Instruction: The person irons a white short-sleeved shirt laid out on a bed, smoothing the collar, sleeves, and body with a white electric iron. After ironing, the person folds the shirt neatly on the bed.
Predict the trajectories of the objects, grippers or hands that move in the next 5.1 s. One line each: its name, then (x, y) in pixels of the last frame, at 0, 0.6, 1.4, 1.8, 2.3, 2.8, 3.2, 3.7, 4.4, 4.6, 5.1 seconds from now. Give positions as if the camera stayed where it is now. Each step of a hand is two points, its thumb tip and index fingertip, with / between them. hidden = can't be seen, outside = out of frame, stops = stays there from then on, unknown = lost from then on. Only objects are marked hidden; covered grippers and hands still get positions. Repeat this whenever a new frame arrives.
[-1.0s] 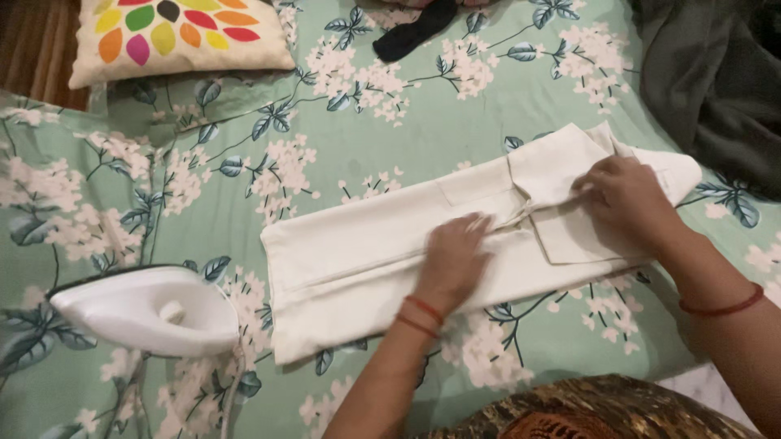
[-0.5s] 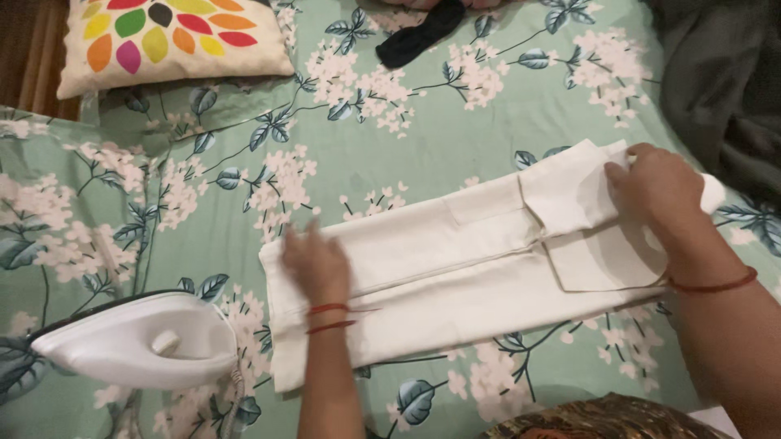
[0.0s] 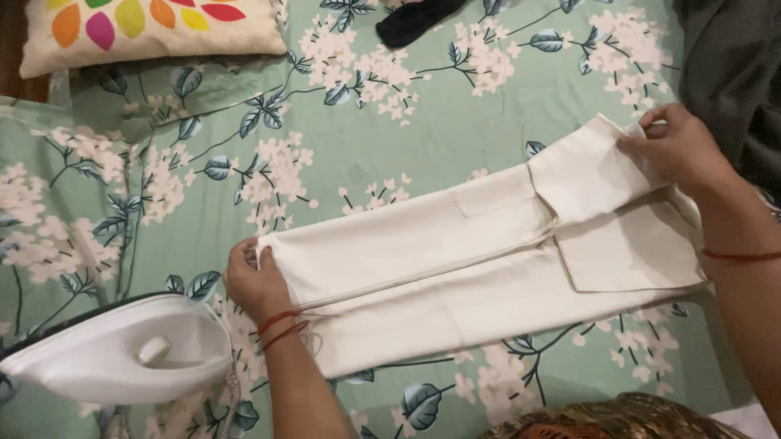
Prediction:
white short-sleeved shirt: (482, 259) (498, 255) (501, 260) (504, 263) (501, 260) (499, 253) (495, 254) (494, 247) (494, 260) stops
left hand: (267, 253)/(253, 245) (455, 256)/(457, 239) (509, 291)/(492, 279) (378, 315)/(358, 313) (381, 296)/(371, 282) (466, 305)/(456, 274) (588, 261)/(574, 210) (571, 241)/(565, 208) (577, 231)/(571, 215) (591, 218)/(583, 195) (590, 235)/(573, 191)
right hand: (620, 142)/(643, 127) (661, 184)/(663, 181) (580, 238)/(576, 229) (654, 219)/(683, 195) (638, 232)/(648, 211) (653, 210)/(643, 200) (616, 212)/(611, 201) (637, 164)/(636, 155) (656, 173)/(668, 161) (632, 180)/(628, 161) (590, 187)/(587, 151)

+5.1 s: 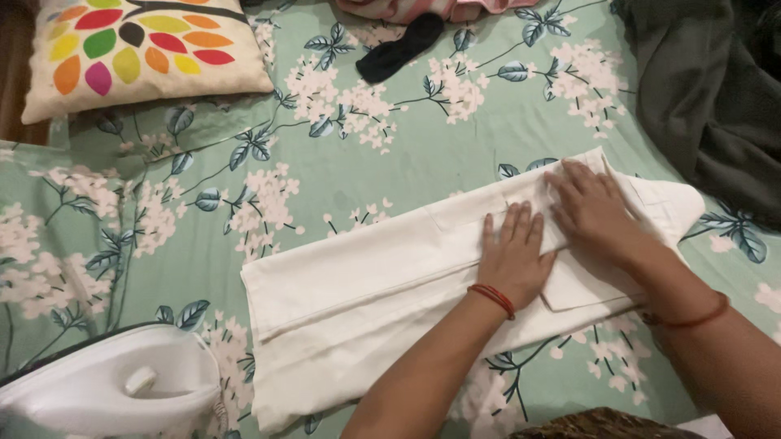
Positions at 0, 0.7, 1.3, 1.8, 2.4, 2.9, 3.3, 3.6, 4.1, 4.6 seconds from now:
white short-sleeved shirt: (466, 283) (462, 280) (464, 281) (464, 282) (479, 265) (457, 278) (430, 292) (422, 296) stops
left hand: (556, 253)/(538, 213) (531, 215)/(532, 199) (537, 234)/(529, 214) (542, 252)/(536, 237) (474, 254)/(434, 214) (290, 362)/(248, 346) (268, 381)/(242, 383) (259, 356)/(241, 364) (284, 367)/(266, 340) (270, 379)/(269, 352)
right hand: (552, 209)/(548, 176) (584, 164)/(588, 156) (587, 189)/(595, 169) (604, 204)/(607, 184) (545, 214)/(549, 178) (451, 279)/(450, 251) (321, 341)/(317, 323) (273, 324)/(278, 309) (275, 307)/(285, 297) (361, 327)/(364, 314)

